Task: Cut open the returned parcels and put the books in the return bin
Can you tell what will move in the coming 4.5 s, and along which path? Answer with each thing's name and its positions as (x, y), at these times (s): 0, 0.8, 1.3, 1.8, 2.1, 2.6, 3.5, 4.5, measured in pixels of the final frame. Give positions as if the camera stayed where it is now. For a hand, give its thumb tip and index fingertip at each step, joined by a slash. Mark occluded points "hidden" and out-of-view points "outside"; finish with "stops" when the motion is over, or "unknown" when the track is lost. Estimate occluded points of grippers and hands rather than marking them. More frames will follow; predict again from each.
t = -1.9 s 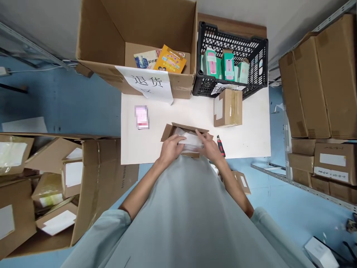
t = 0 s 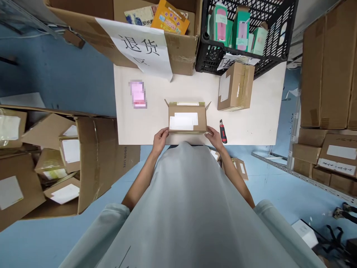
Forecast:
opened cardboard box: (187, 119) (194, 115) (194, 116) (193, 118) (193, 120) (194, 125) (198, 144) (217, 262)
clear plastic wrapping: hidden hidden hidden hidden hidden (194, 120) (197, 145) (217, 260)
left hand: (169, 129)/(170, 128) (177, 117)/(175, 117) (181, 118)/(175, 118) (174, 127)/(170, 120) (176, 125)/(172, 119) (177, 135)/(174, 128) (177, 132)/(182, 134) (229, 252)/(228, 242)
right hand: (204, 131)/(204, 127) (212, 118)/(210, 124) unknown

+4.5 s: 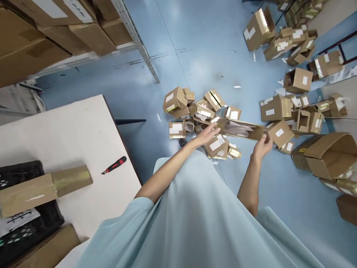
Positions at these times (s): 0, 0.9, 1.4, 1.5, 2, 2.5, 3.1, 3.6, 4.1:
left hand: (219, 128)/(220, 121) (116, 181)/(124, 173) (94, 223)/(105, 209) (91, 222)/(102, 208) (69, 212)/(81, 203) (72, 203)/(83, 195) (86, 202)/(97, 193) (55, 192)/(68, 185) (34, 160)/(49, 156)
right hand: (266, 133)/(262, 135) (127, 136)/(134, 134) (82, 182)/(96, 173) (76, 181)/(90, 171) (52, 165)/(68, 159) (78, 136)/(91, 132) (64, 149)/(81, 143) (39, 139)/(57, 135) outside/(23, 114)

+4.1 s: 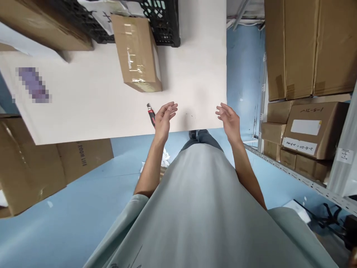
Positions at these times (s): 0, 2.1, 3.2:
taped cardboard parcel: (137, 54) (137, 56) (93, 104)
right hand: (219, 108)/(217, 102) (145, 77)/(154, 79) (112, 106)/(114, 94)

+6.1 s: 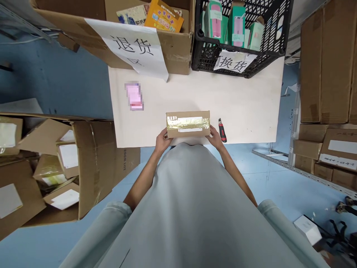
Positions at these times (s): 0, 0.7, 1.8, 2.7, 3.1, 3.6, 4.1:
taped cardboard parcel: (188, 124) (186, 123) (195, 123) (173, 123) (186, 122) (187, 107) (188, 109)
left hand: (172, 137)/(173, 128) (167, 126)/(165, 124) (182, 130)/(180, 128) (154, 127)/(153, 128) (171, 128)/(169, 130) (171, 108)/(166, 105) (171, 117)/(167, 112)
right hand: (205, 135)/(204, 126) (204, 126)/(204, 125) unknown

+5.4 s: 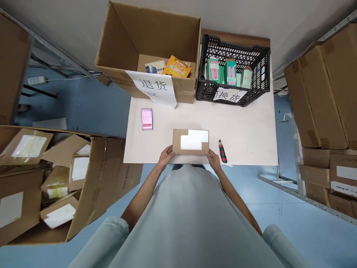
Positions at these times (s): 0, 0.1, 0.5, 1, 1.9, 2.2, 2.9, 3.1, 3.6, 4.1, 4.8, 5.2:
red and black utility knife: (222, 151) (222, 151) (222, 149) (222, 148) (217, 132) (190, 140) (182, 141) (182, 142) (182, 141) (212, 139) (218, 138) (213, 138)
left hand: (179, 151)/(175, 145) (179, 148)/(175, 143) (182, 143)/(179, 141) (183, 143)/(178, 140) (175, 147)/(176, 143) stops
right hand: (205, 151)/(204, 149) (207, 148)/(205, 146) (214, 137)/(212, 137) (219, 152)/(222, 150) (216, 138)/(217, 138) (195, 142)/(194, 138) (186, 145)/(186, 139) (187, 145)/(186, 138) (193, 144)/(185, 138) (221, 140)/(214, 138) (220, 139)/(215, 136) (215, 139)/(211, 136)

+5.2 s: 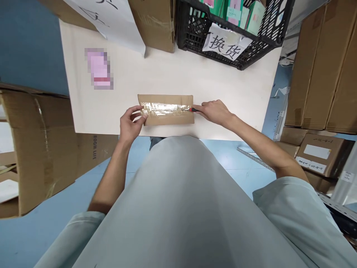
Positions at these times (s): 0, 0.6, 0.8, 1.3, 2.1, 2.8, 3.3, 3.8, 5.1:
taped cardboard parcel: (166, 109) (167, 108) (168, 109) (160, 109) (177, 116) (184, 118) stops
red and black utility knife: (194, 109) (203, 109) (200, 112) (195, 114) (198, 108) (180, 136) (176, 134) (175, 134) (176, 141)
left hand: (146, 116)/(142, 108) (149, 112)/(144, 105) (167, 113)/(158, 98) (142, 109)/(136, 92) (155, 117)/(157, 104) (164, 115)/(164, 109) (165, 114)/(164, 109) (167, 116)/(164, 110) (165, 113)/(164, 109)
right hand: (198, 111)/(193, 107) (205, 110)/(203, 109) (202, 113)/(201, 112) (193, 115)/(189, 112) (197, 111)/(195, 106) (178, 139)/(176, 129) (173, 138)/(173, 127) (174, 137)/(174, 129) (181, 148)/(180, 140)

